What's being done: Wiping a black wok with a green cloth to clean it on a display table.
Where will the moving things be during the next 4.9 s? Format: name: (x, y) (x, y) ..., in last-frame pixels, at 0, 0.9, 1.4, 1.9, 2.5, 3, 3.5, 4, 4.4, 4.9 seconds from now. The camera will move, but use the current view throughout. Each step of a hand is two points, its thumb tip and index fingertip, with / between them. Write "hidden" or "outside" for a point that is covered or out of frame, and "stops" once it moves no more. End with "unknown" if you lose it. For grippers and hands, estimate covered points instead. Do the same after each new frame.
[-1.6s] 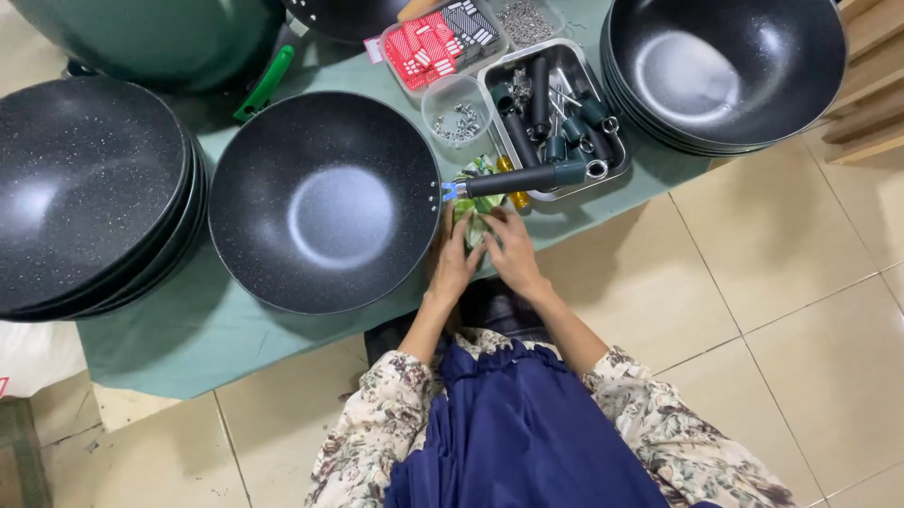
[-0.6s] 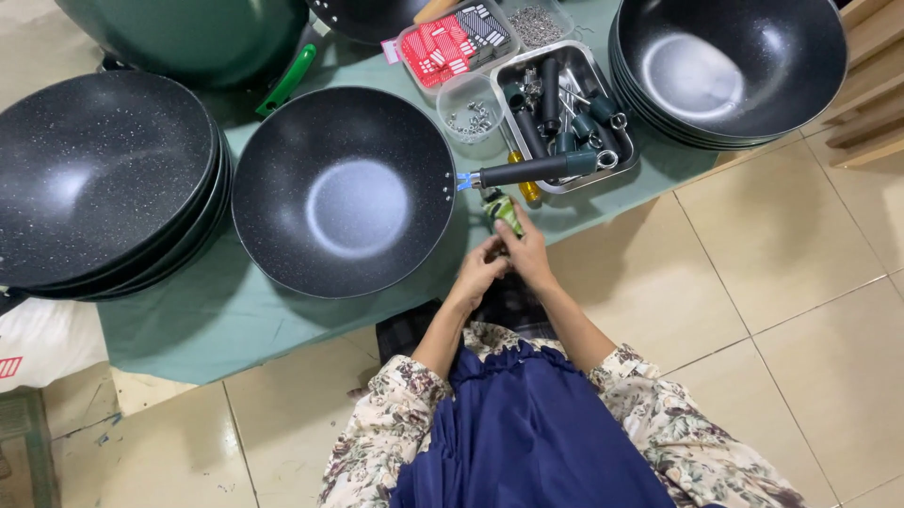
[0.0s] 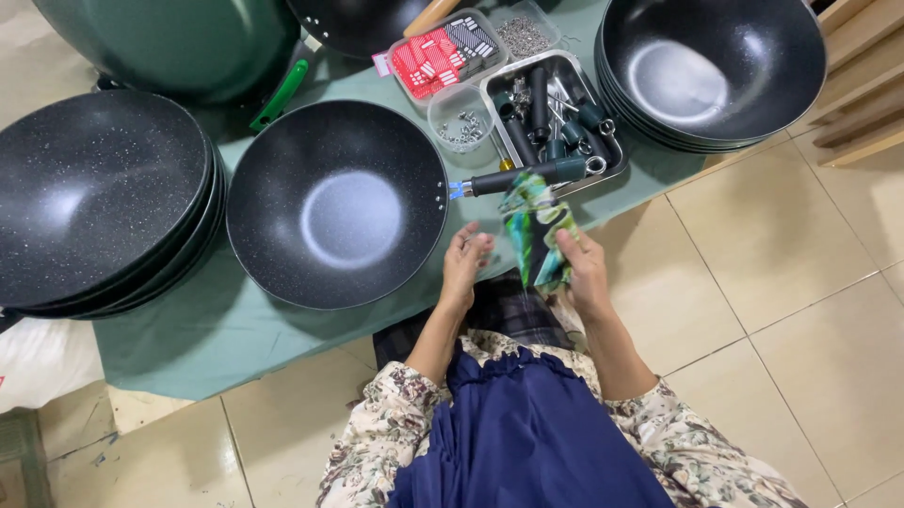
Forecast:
green patterned cloth: (537, 231) (473, 174) (506, 172) (521, 179) (503, 197) (548, 191) (461, 180) (524, 176) (471, 184) (501, 179)
left hand: (484, 235)/(475, 224) (451, 194)/(466, 193) (451, 195)/(469, 198) (453, 193)/(470, 196) (452, 193)/(463, 193) (447, 194)/(456, 193) (437, 199)/(460, 198) (434, 202)/(460, 193) stops
right hand: (551, 224)/(542, 232) (475, 202)/(464, 185) (498, 196)/(489, 173) (520, 198)/(505, 163) (477, 201)/(467, 176) (533, 191)/(525, 166) (455, 210)/(437, 184) (526, 201)/(512, 183) (476, 199)/(454, 191) (508, 202)/(486, 180)

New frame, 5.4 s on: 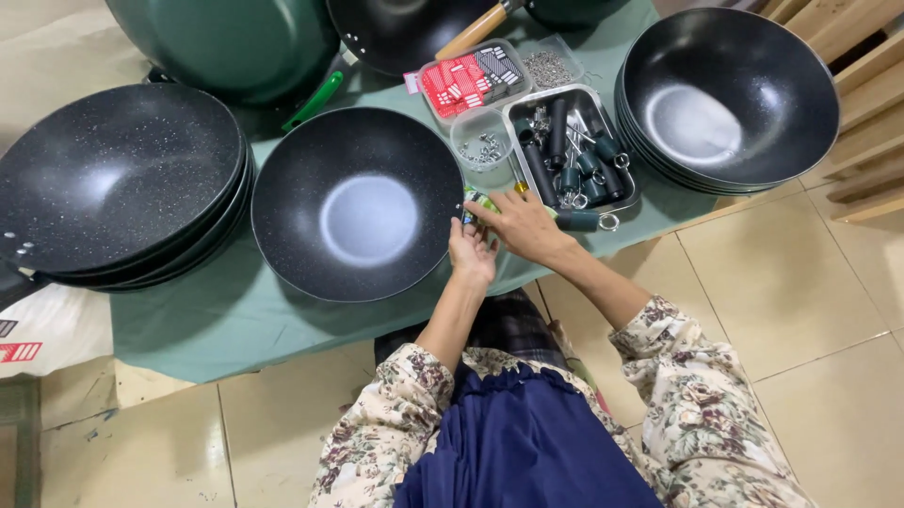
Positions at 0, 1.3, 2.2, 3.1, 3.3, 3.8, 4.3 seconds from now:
green patterned cloth: (480, 205) (460, 315) (377, 240) (415, 222) (431, 196) (332, 188) (403, 214)
left hand: (453, 217)/(482, 212) (389, 266)/(420, 254) (261, 297)/(271, 281) (425, 249)/(418, 224) (445, 223)/(439, 198) (365, 208)/(339, 191) (416, 242)/(412, 217)
right hand: (489, 225)/(466, 203) (435, 321)/(429, 277) (378, 237)/(374, 216) (459, 197)/(467, 173) (460, 200)/(469, 175) (466, 204)/(474, 182) (459, 199)/(468, 176)

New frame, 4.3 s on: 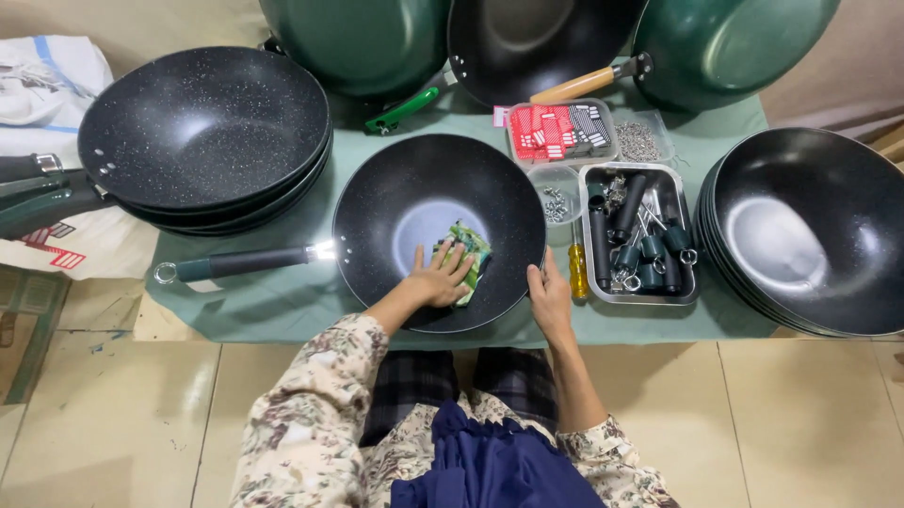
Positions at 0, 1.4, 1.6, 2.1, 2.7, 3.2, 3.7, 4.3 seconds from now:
green patterned cloth: (465, 255) (381, 222) (376, 176) (470, 198) (473, 133) (548, 231) (527, 250) (366, 264)
left hand: (469, 287)/(471, 260) (394, 259)/(386, 231) (376, 219)/(378, 179) (474, 237)/(477, 204) (479, 181)/(484, 138) (525, 281)/(558, 249) (531, 275)/(534, 257) (390, 281)/(387, 276)

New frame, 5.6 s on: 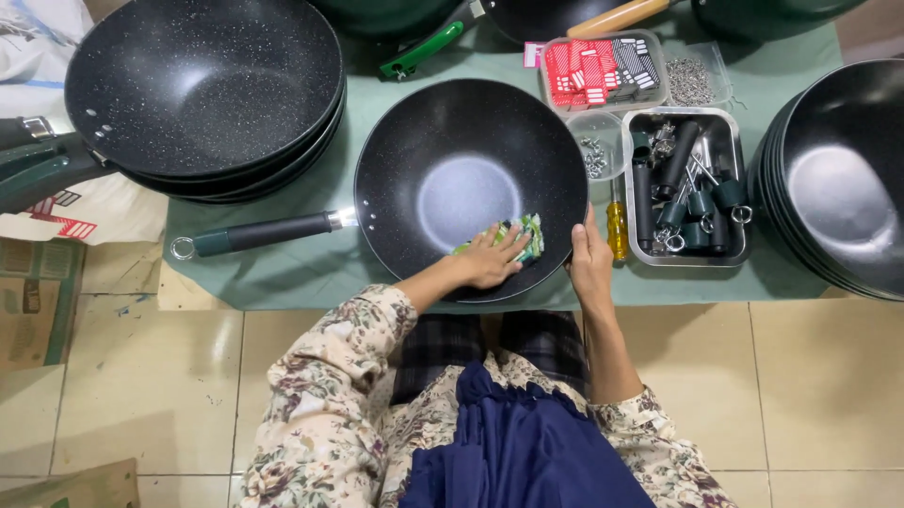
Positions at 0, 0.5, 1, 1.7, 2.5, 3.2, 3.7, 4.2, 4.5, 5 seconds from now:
green patterned cloth: (511, 240) (489, 173) (453, 239) (382, 196) (435, 106) (558, 152) (540, 220) (475, 162) (446, 193) (389, 227)
left hand: (522, 264)/(528, 238) (501, 192)/(505, 162) (449, 268)/(470, 237) (392, 222)/(395, 197) (422, 132)/(456, 97) (587, 160)/(605, 128) (566, 228)/(582, 201) (512, 181)/(516, 151) (482, 212)/(486, 183) (418, 257)/(424, 238)

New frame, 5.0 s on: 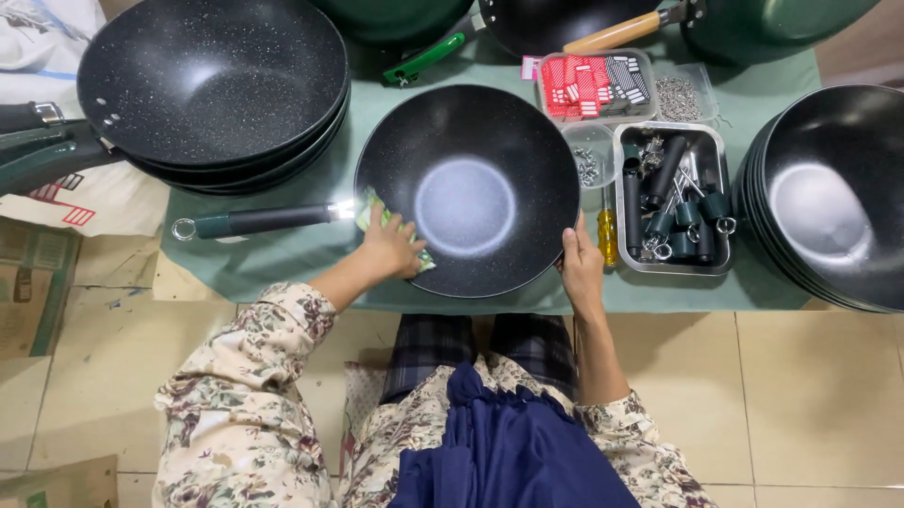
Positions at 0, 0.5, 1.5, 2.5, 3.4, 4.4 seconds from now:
green patterned cloth: (388, 230) (384, 233) (450, 254) (470, 225) (497, 218) (477, 171)
left hand: (416, 260)/(423, 242) (413, 271)/(411, 253) (483, 273)/(490, 252) (355, 248)/(352, 239) (362, 236)/(366, 227) (362, 235)/(365, 224)
right hand: (572, 232)/(577, 211) (573, 232)/(579, 210) (573, 234)/(580, 214) (459, 270)/(450, 241) (501, 255)/(477, 231) (465, 210)/(446, 173)

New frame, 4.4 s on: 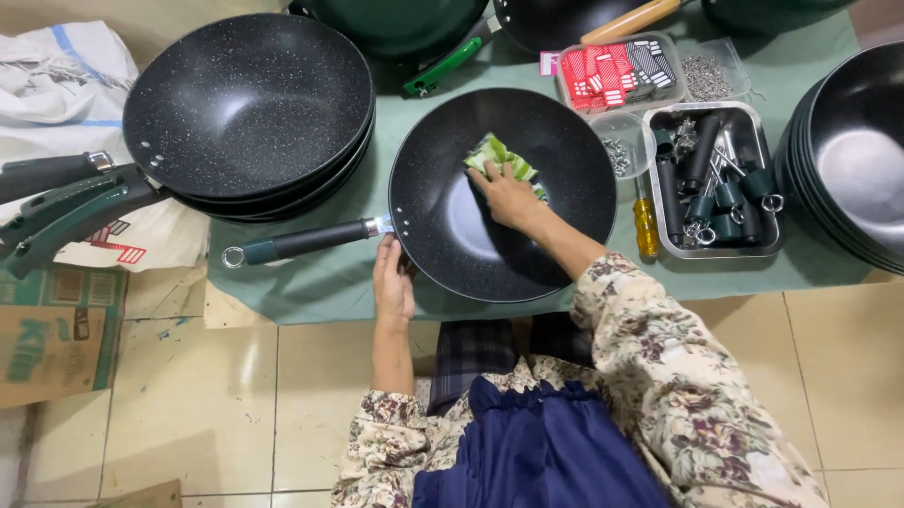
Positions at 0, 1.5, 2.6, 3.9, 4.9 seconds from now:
green patterned cloth: (501, 167) (442, 253) (512, 271) (526, 94) (432, 118)
left hand: (395, 241)/(397, 229) (386, 244)/(389, 228) (397, 254)/(385, 245) (409, 246)/(395, 234) (392, 245)/(389, 232)
right hand: (493, 207)/(471, 172) (423, 259)/(424, 244) (495, 304)/(491, 287) (530, 136)/(510, 85) (442, 159)/(414, 117)

